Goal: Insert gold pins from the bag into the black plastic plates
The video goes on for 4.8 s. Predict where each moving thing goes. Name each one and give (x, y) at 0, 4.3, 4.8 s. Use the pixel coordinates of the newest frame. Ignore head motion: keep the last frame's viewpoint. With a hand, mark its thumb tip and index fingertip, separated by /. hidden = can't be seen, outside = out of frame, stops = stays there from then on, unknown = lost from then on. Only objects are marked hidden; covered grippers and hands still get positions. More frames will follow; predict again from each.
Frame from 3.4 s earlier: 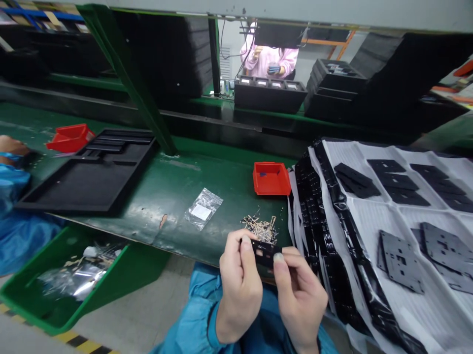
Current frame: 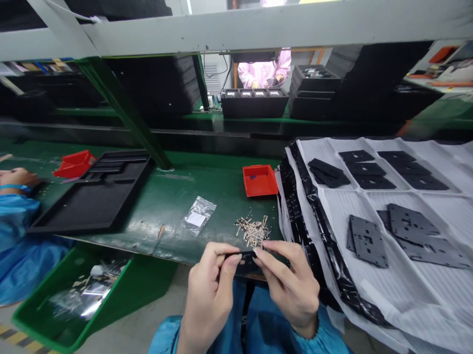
black plastic plate: (246, 259) hidden (215, 145)
left hand: (233, 256)/(234, 255) (210, 154)/(209, 160) (220, 147)/(218, 148)

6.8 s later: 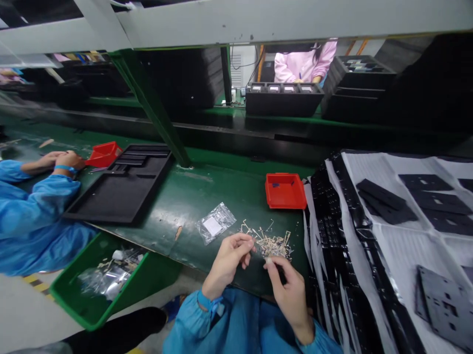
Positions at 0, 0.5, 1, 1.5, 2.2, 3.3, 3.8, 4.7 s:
black plastic plate: (449, 308) (449, 308) (449, 308) (449, 308) (449, 308) (449, 308) (449, 308) outside
thin black and gold pin strip: hidden (264, 252) (265, 255) (272, 252) (278, 199) (260, 264) outside hidden
left hand: (256, 241)/(253, 243) (266, 248)/(262, 247) (265, 245)/(259, 246) (264, 249)/(269, 244) (211, 215)/(215, 216) (259, 263)/(243, 216) (424, 329)/(432, 261) unknown
right hand: (270, 264)/(266, 265) (267, 258)/(262, 254) (270, 258)/(263, 256) (278, 256)/(272, 254) (279, 208)/(274, 206) (274, 261)/(257, 270) unknown

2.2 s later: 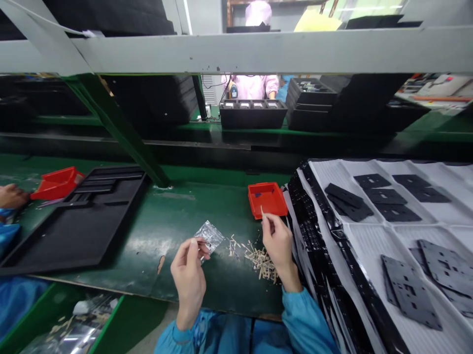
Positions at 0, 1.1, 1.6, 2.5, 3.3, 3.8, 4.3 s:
black plastic plate: (412, 292) (412, 292) (412, 292) outside (364, 341) (319, 317) (317, 324)
thin black and gold pin strip: (262, 212) (254, 289) outside hidden outside (338, 332) (327, 328)
left hand: (197, 243)/(201, 242) (252, 288)/(231, 240) (399, 322)/(391, 258) outside unknown
right hand: (264, 222)/(260, 219) (267, 284)/(252, 296) outside unknown

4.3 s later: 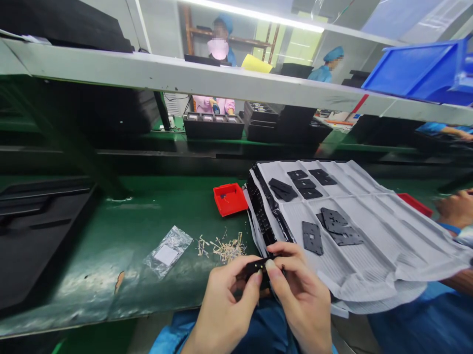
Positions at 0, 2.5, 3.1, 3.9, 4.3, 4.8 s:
black plastic plate: (259, 272) (266, 272) (263, 279) (260, 281) (256, 282) (255, 283)
left hand: (263, 271)/(268, 265) (255, 261)/(256, 270) (257, 263)/(255, 277) (254, 266)/(252, 276) (261, 269)/(250, 281) (255, 266)/(247, 281)
right hand: (271, 266)/(269, 274) (285, 273)/(274, 283) (280, 283)/(278, 294) (276, 282)/(274, 291) (271, 289)/(270, 297) (269, 288)/(269, 298)

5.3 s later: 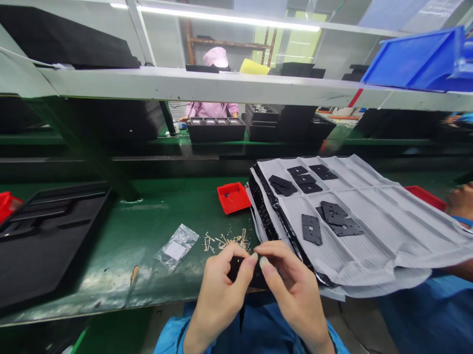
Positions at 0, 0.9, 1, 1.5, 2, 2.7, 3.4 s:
black plastic plate: (253, 271) (252, 273) (253, 272) (256, 269) (256, 266) (264, 279) (262, 280)
left hand: (252, 255)/(250, 269) (246, 261)/(251, 271) (245, 261)/(251, 274) (246, 260)/(255, 269) (246, 249)/(247, 266) (243, 282)/(255, 275) (242, 289)/(255, 282)
right hand: (265, 264)/(259, 256) (256, 260)/(255, 270) (257, 259)/(256, 271) (262, 258)/(259, 272) (269, 254)/(266, 250) (277, 276)/(280, 287) (279, 273)/(275, 282)

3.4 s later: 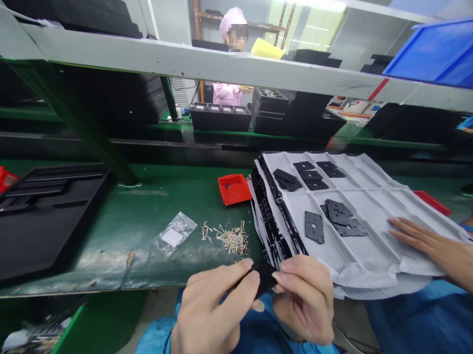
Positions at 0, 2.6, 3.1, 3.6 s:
black plastic plate: (262, 277) hidden hidden outside

